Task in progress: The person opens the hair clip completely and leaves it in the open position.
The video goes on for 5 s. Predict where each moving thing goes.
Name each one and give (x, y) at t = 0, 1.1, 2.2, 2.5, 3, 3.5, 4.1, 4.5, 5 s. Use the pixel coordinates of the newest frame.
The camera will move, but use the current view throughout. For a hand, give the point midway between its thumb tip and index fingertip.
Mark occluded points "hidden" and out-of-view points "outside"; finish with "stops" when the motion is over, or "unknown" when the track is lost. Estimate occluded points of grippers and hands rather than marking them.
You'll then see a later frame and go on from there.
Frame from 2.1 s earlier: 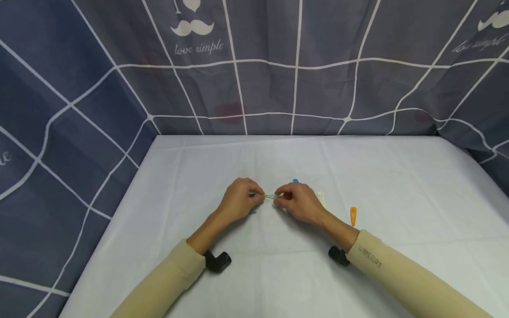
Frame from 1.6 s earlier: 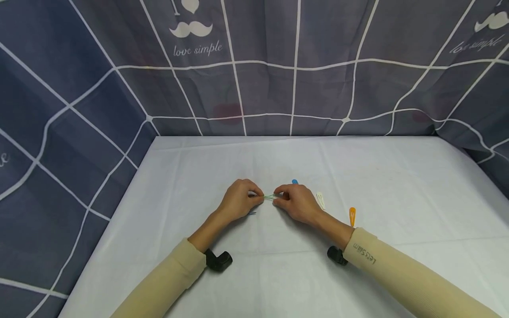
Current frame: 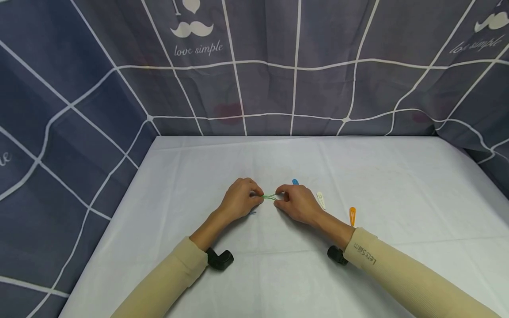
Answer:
left hand: (261, 200) (284, 187) (295, 185) (294, 187) (292, 189) stops

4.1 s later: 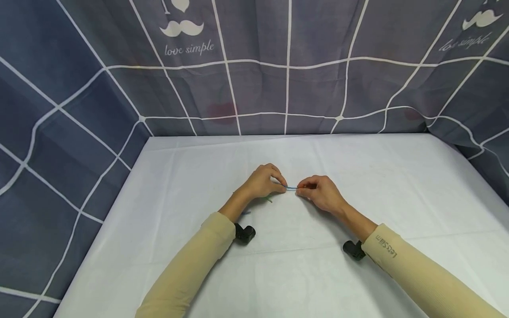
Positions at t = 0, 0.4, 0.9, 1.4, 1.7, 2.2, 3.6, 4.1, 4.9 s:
blue hair clip: (291, 188) (291, 190) (290, 189) (288, 188) (285, 192) (280, 208) (278, 212) (278, 213) (272, 216)
left hand: (285, 190) (285, 191) (284, 190) (283, 190) (278, 195) (273, 213) (272, 217) (271, 218) (265, 221)
right hand: (297, 191) (296, 194) (295, 193) (293, 194) (289, 199) (285, 214) (284, 218) (283, 220) (279, 224)

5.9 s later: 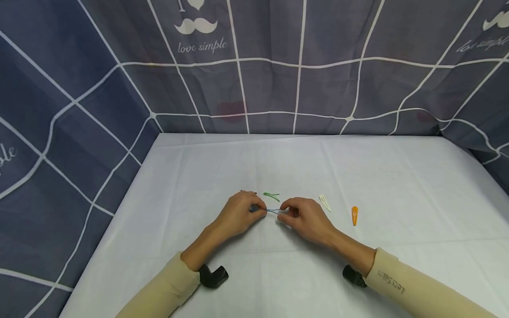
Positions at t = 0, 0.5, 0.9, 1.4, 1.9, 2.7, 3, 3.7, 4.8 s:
left hand: (264, 215) (265, 216) (264, 215) (264, 215) (264, 215) (264, 215) (266, 209) (310, 201) (322, 201)
right hand: (278, 219) (278, 218) (278, 218) (278, 217) (278, 217) (279, 216) (285, 215) (324, 208) (332, 212)

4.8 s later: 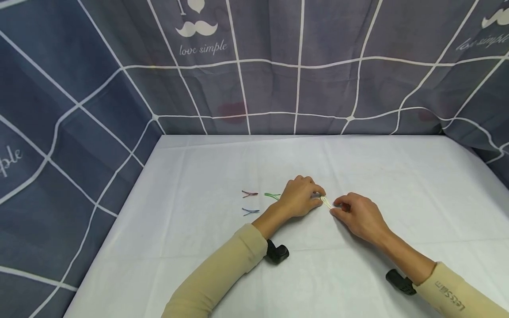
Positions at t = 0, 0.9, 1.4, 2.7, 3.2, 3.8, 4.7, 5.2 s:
white hair clip: (326, 202) (328, 203) (328, 203) (307, 213) (305, 217) (304, 220) (300, 207) (296, 199)
left hand: (324, 201) (322, 204) (321, 205) (302, 218) (298, 223) (298, 225) (293, 210) (290, 202)
right hand: (334, 212) (336, 211) (336, 210) (312, 220) (309, 223) (307, 224) (305, 213) (302, 200)

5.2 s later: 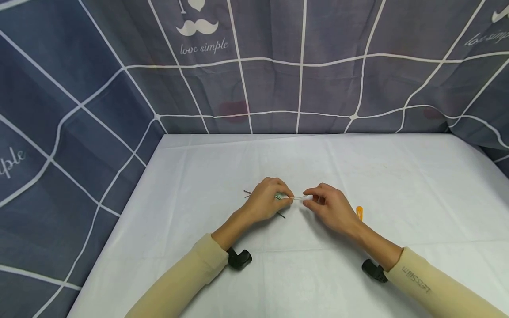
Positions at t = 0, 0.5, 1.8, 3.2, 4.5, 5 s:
left hand: (292, 202) (291, 200) (291, 201) (304, 198) (353, 220) (359, 222)
right hand: (304, 201) (302, 200) (303, 200) (317, 202) (363, 211) (363, 212)

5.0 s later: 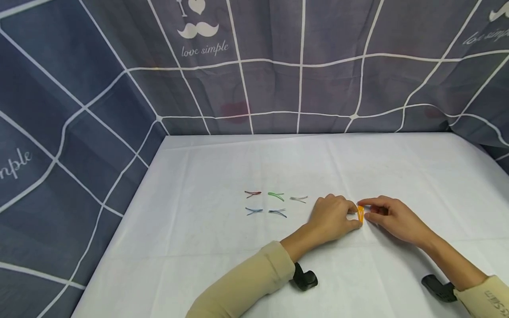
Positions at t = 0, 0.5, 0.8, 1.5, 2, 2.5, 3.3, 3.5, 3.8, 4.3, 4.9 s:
orange hair clip: (360, 215) (360, 215) (362, 216) (358, 215) (358, 216) (353, 219) (327, 223) (323, 225) (321, 225) (320, 227) (320, 231)
left hand: (360, 221) (357, 223) (354, 223) (351, 219) (351, 218) (346, 222) (319, 227) (315, 230) (314, 230) (314, 232) (312, 237)
right hand: (364, 211) (365, 214) (366, 216) (365, 219) (364, 221) (359, 225) (333, 230) (328, 232) (326, 231) (325, 233) (325, 237)

